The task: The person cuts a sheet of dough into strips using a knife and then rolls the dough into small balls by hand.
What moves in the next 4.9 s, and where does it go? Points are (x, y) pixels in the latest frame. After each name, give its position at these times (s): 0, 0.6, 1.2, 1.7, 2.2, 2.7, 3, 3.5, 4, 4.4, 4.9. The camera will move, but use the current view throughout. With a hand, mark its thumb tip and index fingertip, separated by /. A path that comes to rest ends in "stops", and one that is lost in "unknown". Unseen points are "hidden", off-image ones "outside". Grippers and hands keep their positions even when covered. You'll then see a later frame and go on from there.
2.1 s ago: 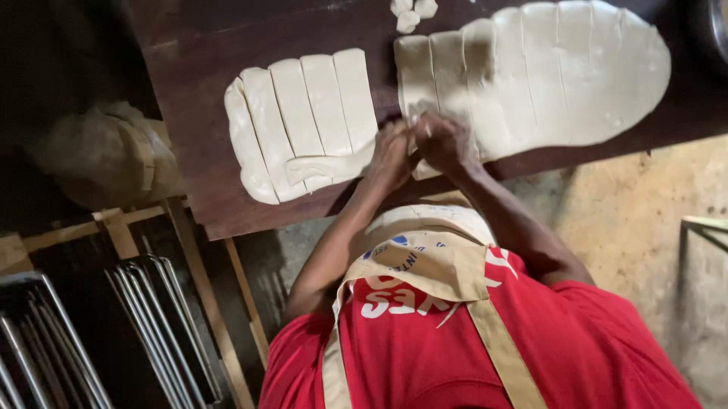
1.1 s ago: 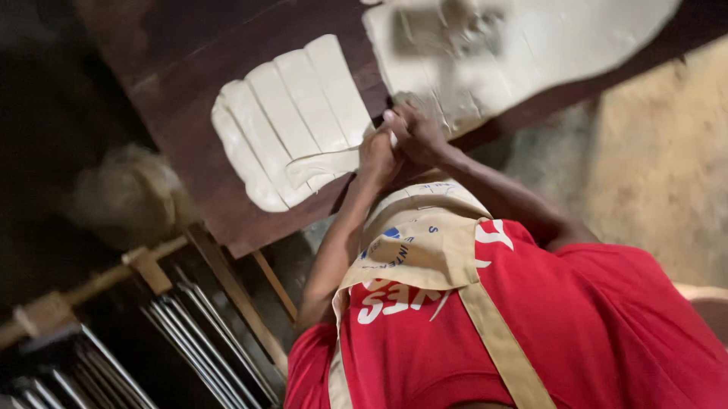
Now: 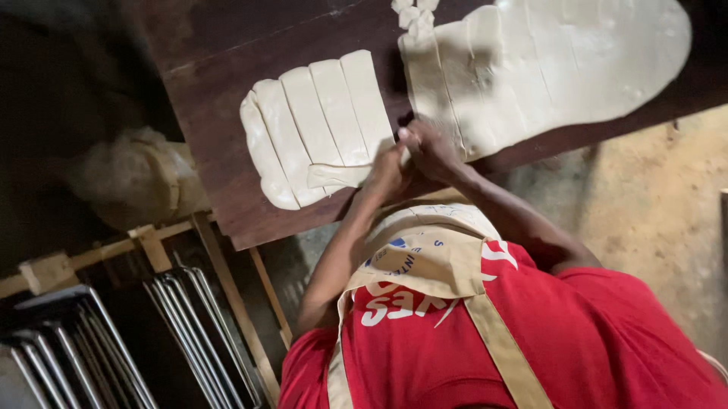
long dough strip: (355, 176) (378, 182) (357, 169) (372, 185) (372, 171) (394, 175) (404, 173) (424, 142) (441, 145) (459, 133) (456, 125)
left hand: (410, 144)/(413, 145) (445, 150)/(439, 134) (420, 150)/(414, 124) (433, 144)/(425, 131) (425, 152)/(424, 152) (448, 160)/(438, 157) (456, 151)/(436, 121) (443, 145)/(433, 135) (482, 112)/(467, 108) (465, 139)/(455, 132) (470, 135)/(468, 129)
right hand: (401, 132)/(408, 139) (438, 84)/(445, 50) (403, 124)/(413, 130) (424, 91)/(430, 61) (408, 142)/(407, 138) (423, 93)/(438, 84) (442, 133)/(438, 108) (422, 121)/(428, 120) (451, 70)/(457, 28) (470, 109)/(465, 101) (465, 101)/(465, 105)

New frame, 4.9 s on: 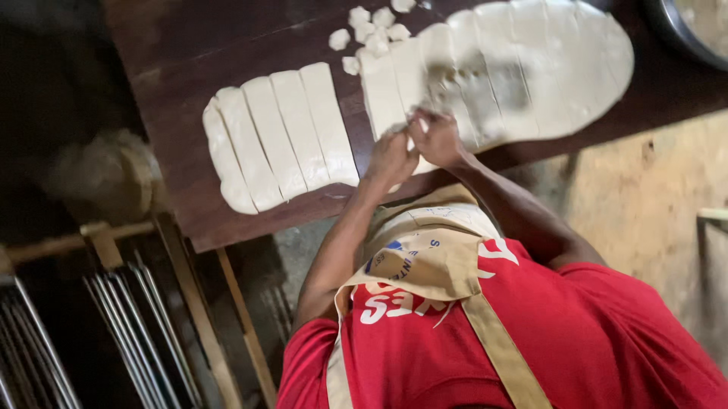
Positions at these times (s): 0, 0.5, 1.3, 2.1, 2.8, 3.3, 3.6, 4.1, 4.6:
long dough strip: (403, 136) (421, 156) (429, 158) (431, 137) (443, 124) (415, 147) (419, 131) hidden hidden
long dough strip: (329, 123) (329, 123) (329, 123) (329, 123) (329, 123) (329, 123) (329, 123) (343, 138) (346, 144)
left hand: (417, 146)/(415, 141) (464, 164)/(428, 118) (448, 168)/(440, 161) (442, 151)/(434, 135) (462, 138)/(459, 119) (431, 156)/(421, 156) (429, 152)/(419, 137) (353, 63)/(333, 74) (363, 146)/(348, 136)
right hand: (411, 113)/(412, 117) (450, 141)/(440, 127) (430, 101)/(440, 106) (426, 116)/(430, 125) (425, 86)/(423, 58) (406, 126)/(408, 135) (419, 119)/(428, 134) (416, 24)/outside (401, 109)/(401, 91)

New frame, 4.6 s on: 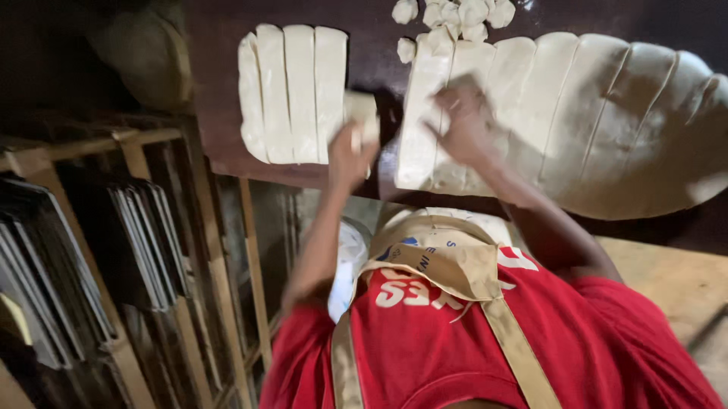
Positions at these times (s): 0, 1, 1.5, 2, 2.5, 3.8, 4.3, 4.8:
long dough strip: (361, 123) (415, 167) (420, 148) (403, 168) (383, 170) (389, 159) (383, 165) (397, 168)
left hand: (372, 138)/(361, 121) (465, 195)/(474, 190) (480, 179)/(475, 170) (468, 188)/(473, 169) (460, 206)/(463, 191) (463, 181)/(463, 155) (460, 183)/(464, 157) (492, 168)/(488, 146)
right hand: (421, 118)/(430, 97) (453, 226)/(461, 197) (488, 173)/(495, 157) (480, 168)/(476, 161) (458, 172)/(465, 178) (451, 158)/(457, 144) (456, 143)/(463, 150) (507, 82)/(525, 65)

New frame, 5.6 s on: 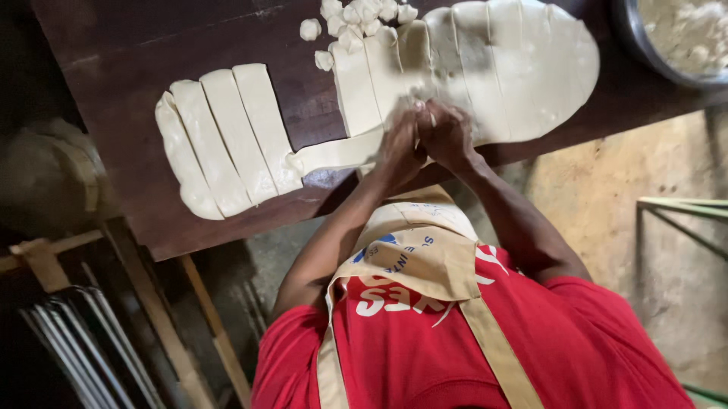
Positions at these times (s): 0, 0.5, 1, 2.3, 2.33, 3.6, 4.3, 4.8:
long dough strip: (350, 151) (348, 159) (351, 160) (344, 156) (344, 155) (336, 159) (345, 165) (326, 157)
left hand: (429, 139)/(427, 118) (420, 137)/(399, 100) (415, 153)/(408, 140) (407, 143)/(395, 132) (409, 144)/(396, 125) (391, 149)/(386, 125) (397, 154)/(372, 109) (384, 158)/(375, 134)
right hand: (416, 111)/(424, 117) (416, 88)/(418, 65) (397, 129)/(405, 132) (388, 116)/(394, 124) (389, 115)/(395, 124) (373, 118)/(381, 128) (385, 137)/(377, 128) (361, 124)/(372, 136)

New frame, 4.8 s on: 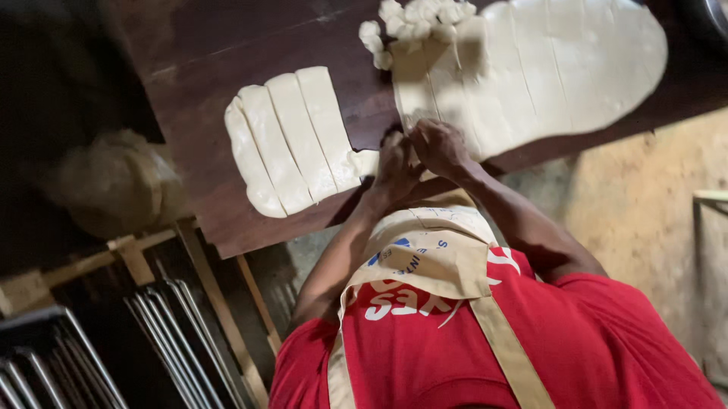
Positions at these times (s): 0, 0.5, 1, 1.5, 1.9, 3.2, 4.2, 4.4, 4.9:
long dough strip: (375, 162) (392, 165) (394, 156) (391, 153) (416, 147) (457, 132) (480, 139) (477, 136) (470, 124)
left hand: (433, 161)/(422, 138) (443, 137)/(444, 134) (428, 154)/(419, 148) (428, 144)/(427, 142) (458, 142)/(436, 94) (484, 102)/(482, 105) (522, 133)/(523, 127) (507, 128)/(472, 96) (488, 138)/(476, 130)
right hand: (409, 129)/(419, 140) (411, 101)/(426, 72) (421, 124)/(420, 122) (418, 103)/(427, 116) (448, 105)/(451, 105) (480, 128)/(471, 115) (458, 60)/(475, 29) (480, 87)/(483, 77) (473, 114)/(469, 111)

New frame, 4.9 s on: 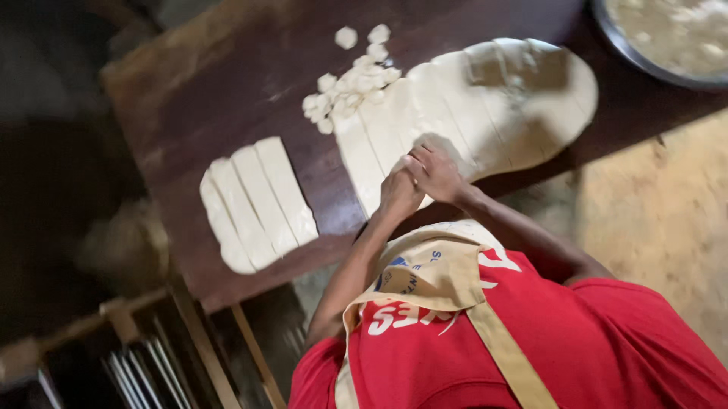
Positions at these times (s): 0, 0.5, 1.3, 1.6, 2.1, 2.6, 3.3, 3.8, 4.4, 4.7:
long dough strip: (407, 168) (405, 163) (414, 168) (406, 174) (420, 158) (430, 173) (435, 161) (452, 157) (412, 185) (414, 176)
left hand: (428, 179)/(420, 172) (426, 178)/(419, 178) (423, 174)/(414, 160) (427, 187)/(419, 189) (440, 167)/(439, 170) (441, 178)/(414, 150) (444, 174)/(434, 148) (479, 174)/(465, 144) (425, 193)/(415, 177) (434, 207)/(411, 164)
right hand: (403, 160)/(403, 157) (398, 129)/(407, 136) (422, 149)/(419, 149) (412, 168)/(412, 172) (412, 128)/(419, 129) (434, 172)/(421, 167) (425, 145)/(434, 155) (405, 105)/(413, 67) (400, 170)/(403, 172) (410, 165)/(424, 175)

